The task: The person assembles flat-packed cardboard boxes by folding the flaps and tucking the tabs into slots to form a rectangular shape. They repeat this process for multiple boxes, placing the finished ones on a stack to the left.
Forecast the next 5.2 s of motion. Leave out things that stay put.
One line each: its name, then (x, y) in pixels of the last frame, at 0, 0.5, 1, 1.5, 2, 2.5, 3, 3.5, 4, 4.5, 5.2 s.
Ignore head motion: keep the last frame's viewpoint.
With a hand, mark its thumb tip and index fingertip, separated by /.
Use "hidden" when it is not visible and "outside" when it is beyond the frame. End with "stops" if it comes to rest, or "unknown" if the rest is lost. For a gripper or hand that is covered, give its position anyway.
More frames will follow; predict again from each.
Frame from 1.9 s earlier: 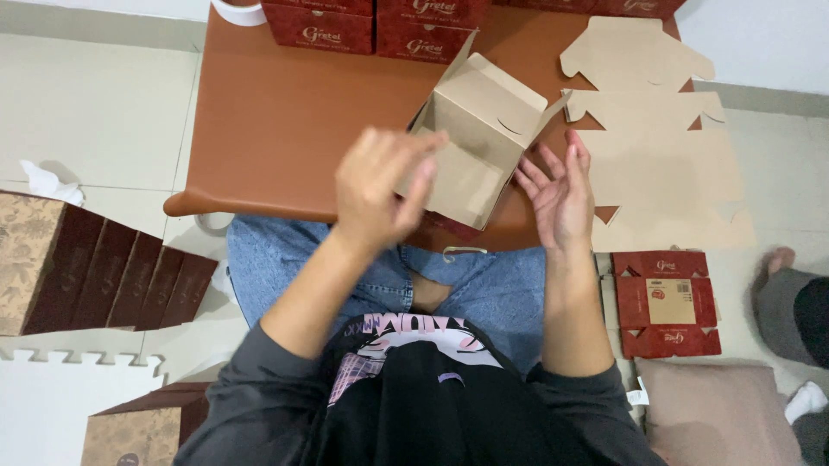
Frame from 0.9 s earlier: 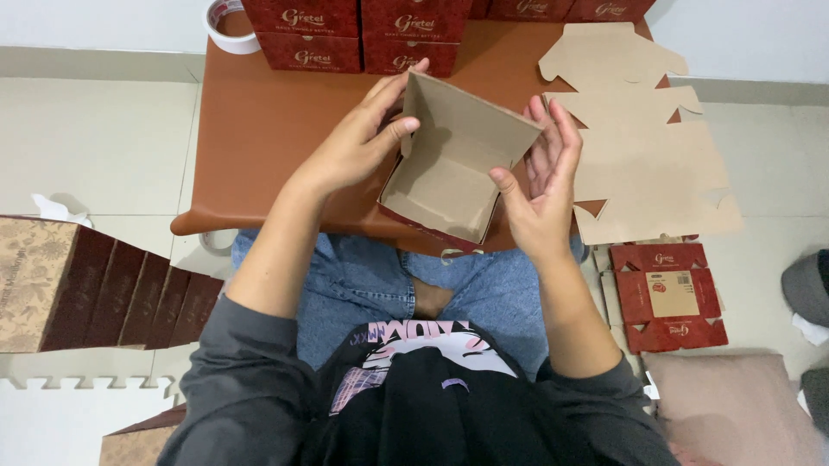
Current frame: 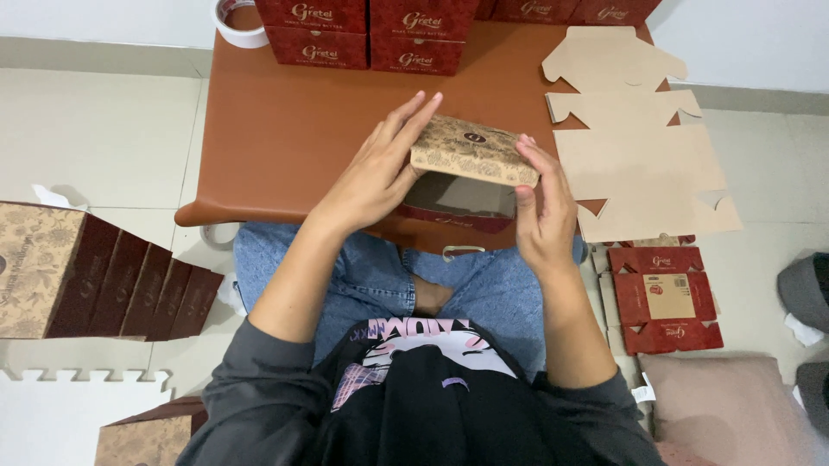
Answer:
red and tan cardboard box: (466, 171) (503, 172) (486, 164) (446, 154) (446, 164) (446, 163) (444, 143) (448, 135) (456, 139) (474, 181) (464, 168)
left hand: (420, 161)/(440, 97) (410, 155)/(420, 109) (447, 143)/(416, 68) (384, 139)/(348, 98) (431, 209)/(420, 202) (452, 221)/(453, 210) (368, 143)/(335, 127) (364, 60)/(345, 59) (416, 92)/(382, 34) (425, 213)/(415, 134) (445, 224)/(445, 169)
right hand: (521, 188)/(521, 146) (585, 71)/(588, 117) (547, 62)/(557, 24) (460, 241)/(461, 219) (466, 231)/(459, 220) (462, 231)/(457, 219) (423, 215)/(437, 168) (524, 38)/(490, 49) (509, 94)/(510, 86) (508, 190)/(526, 134) (509, 202)/(508, 168)

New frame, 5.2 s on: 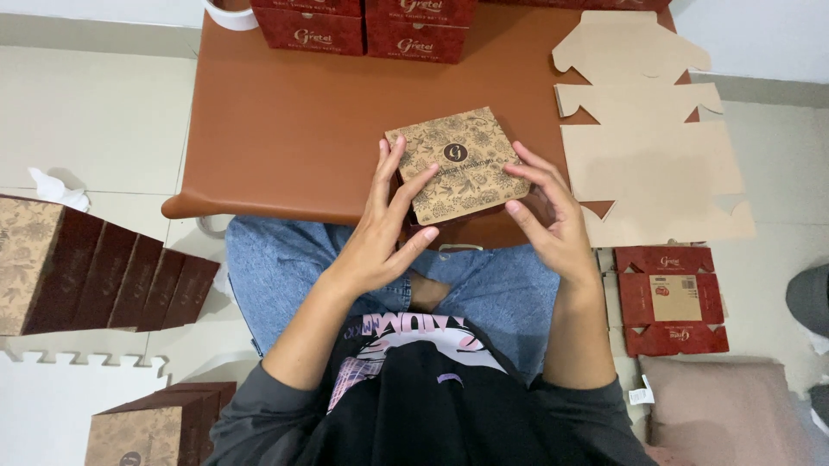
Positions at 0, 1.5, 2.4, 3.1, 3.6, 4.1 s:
red and tan cardboard box: (459, 166) (488, 137) (267, 99) (222, 57) (230, 63) (230, 63)
left hand: (437, 226)/(438, 167) (454, 178)/(465, 151) (233, 139)/(232, 118) (182, 93)/(141, 49) (212, 119)/(134, 73) (273, 144)/(224, 115)
right hand: (507, 203)/(506, 166) (524, 182)/(530, 161) (333, 141)/(322, 131) (275, 107)/(263, 81) (515, 215)/(548, 165) (635, 236)/(631, 224)

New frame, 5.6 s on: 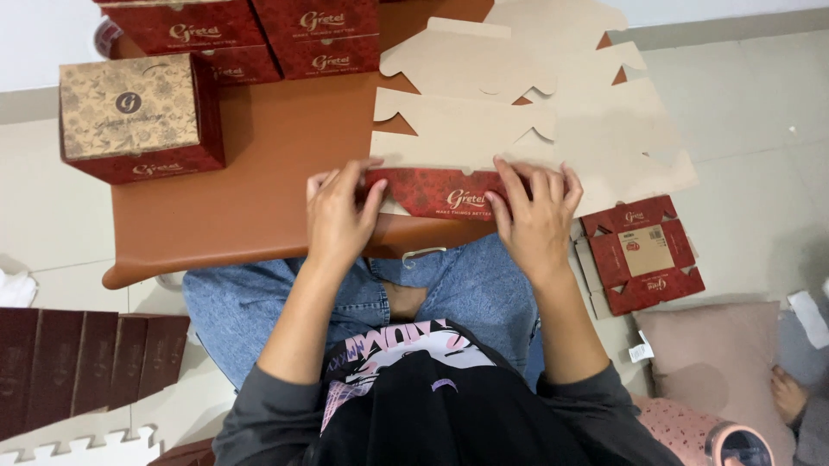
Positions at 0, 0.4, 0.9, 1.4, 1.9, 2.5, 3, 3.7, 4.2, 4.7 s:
flat cardboard box blank: (464, 129) (465, 133) (464, 137) (463, 133) (463, 160) (457, 159) (454, 157) (432, 166) (394, 196) (393, 184)
left hand: (383, 187)/(377, 171) (382, 194)/(399, 180) (381, 192)/(394, 166) (410, 242)/(406, 181) (384, 175)/(353, 128) (372, 164)/(358, 138) (376, 165)/(359, 115) (308, 173)/(329, 157) (330, 203)/(321, 198) (329, 183)/(310, 162)
right hand: (490, 192)/(494, 168) (456, 227)/(480, 182) (382, 247)/(398, 188) (531, 215)/(496, 195) (525, 185)/(575, 138) (439, 187)/(453, 145) (469, 177)/(481, 137) (509, 154)/(488, 141) (450, 192)/(451, 179) (406, 198)/(423, 153)

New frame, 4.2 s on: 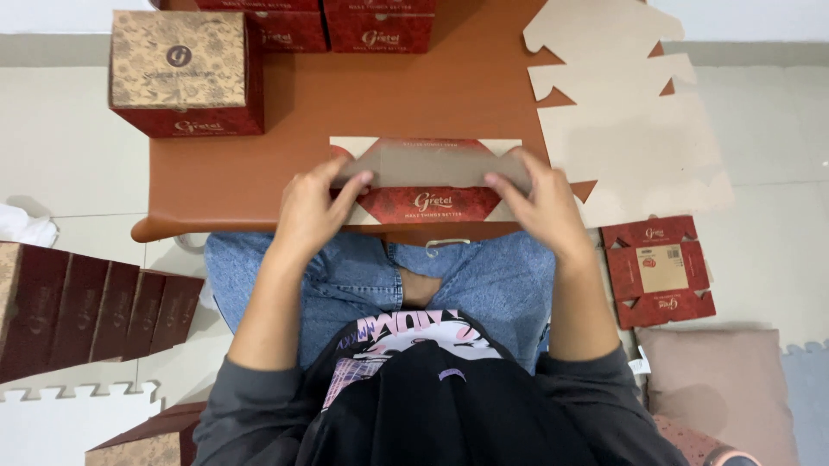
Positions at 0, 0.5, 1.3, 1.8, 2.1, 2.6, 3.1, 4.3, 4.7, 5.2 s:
flat cardboard box blank: (430, 181) (427, 168) (425, 164) (422, 167) (433, 166) stops
left hand: (369, 180)/(360, 174) (369, 160)/(353, 136) (382, 136)/(380, 82) (384, 134)/(394, 121) (382, 135)/(363, 74) (385, 137)/(388, 135) (409, 158)/(408, 118) (417, 180)/(404, 112) (376, 166)/(343, 145) (381, 168)/(358, 126)
right hand: (491, 182)/(494, 169) (444, 184)/(466, 140) (468, 143)/(473, 98) (470, 138)/(456, 106) (429, 135)/(410, 101) (490, 151)/(477, 114) (484, 168)/(506, 132) (437, 151)/(448, 112) (445, 204)/(458, 156) (444, 204)/(458, 156)

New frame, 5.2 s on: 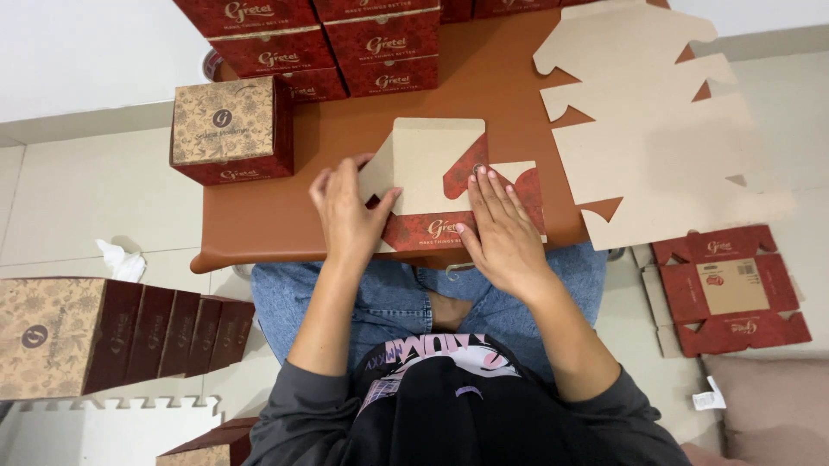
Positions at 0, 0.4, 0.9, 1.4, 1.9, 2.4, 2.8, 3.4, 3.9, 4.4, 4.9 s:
flat cardboard box blank: (443, 192) (445, 193) (439, 193) (436, 188) (406, 187) (411, 195) (417, 192) (450, 201) (449, 201) (447, 201) (391, 195)
left hand: (397, 198)/(373, 162) (436, 202)/(417, 158) (422, 198)/(412, 151) (381, 171)/(374, 166) (317, 205)/(310, 187) (325, 244)/(317, 231) (374, 246)/(332, 197) (449, 238)/(430, 185) (466, 204)/(437, 131) (408, 246)/(401, 215) (312, 232)/(309, 261)
right hand: (458, 229)/(470, 181) (459, 228)/(470, 180) (446, 207)/(446, 164) (490, 204)/(498, 187) (488, 233)/(472, 225) (506, 201)/(487, 181) (452, 245)/(448, 203) (463, 225)/(465, 183) (459, 232)/(465, 180) (489, 262)/(465, 213) (516, 232)/(469, 214)

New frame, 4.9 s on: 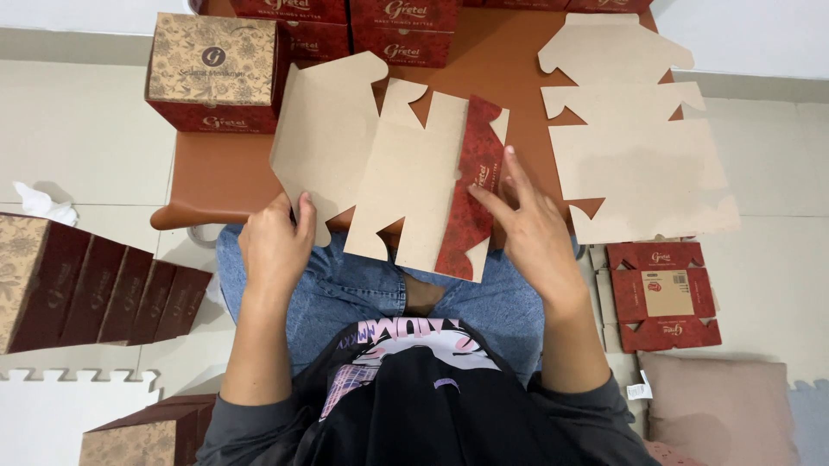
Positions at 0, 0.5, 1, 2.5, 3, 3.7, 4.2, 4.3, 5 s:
flat cardboard box blank: (395, 168) (402, 166) (404, 162) (403, 151) (400, 149) (392, 150) (420, 140) (421, 139) (436, 143)
left hand: (304, 197)/(297, 228) (302, 202)/(295, 227) (486, 268)/(500, 221) (387, 278)/(404, 202) (373, 190)/(376, 163) (315, 252)/(333, 202) (363, 194)/(356, 150) (357, 190)/(353, 162) (350, 194)/(347, 182)
right hand: (514, 220)/(471, 197) (542, 223)/(532, 216) (526, 214)/(554, 195) (433, 232)/(429, 197) (425, 229)/(414, 195) (379, 228)/(367, 195) (415, 231)/(409, 192) (397, 240)/(391, 197) (560, 184)/(596, 143)

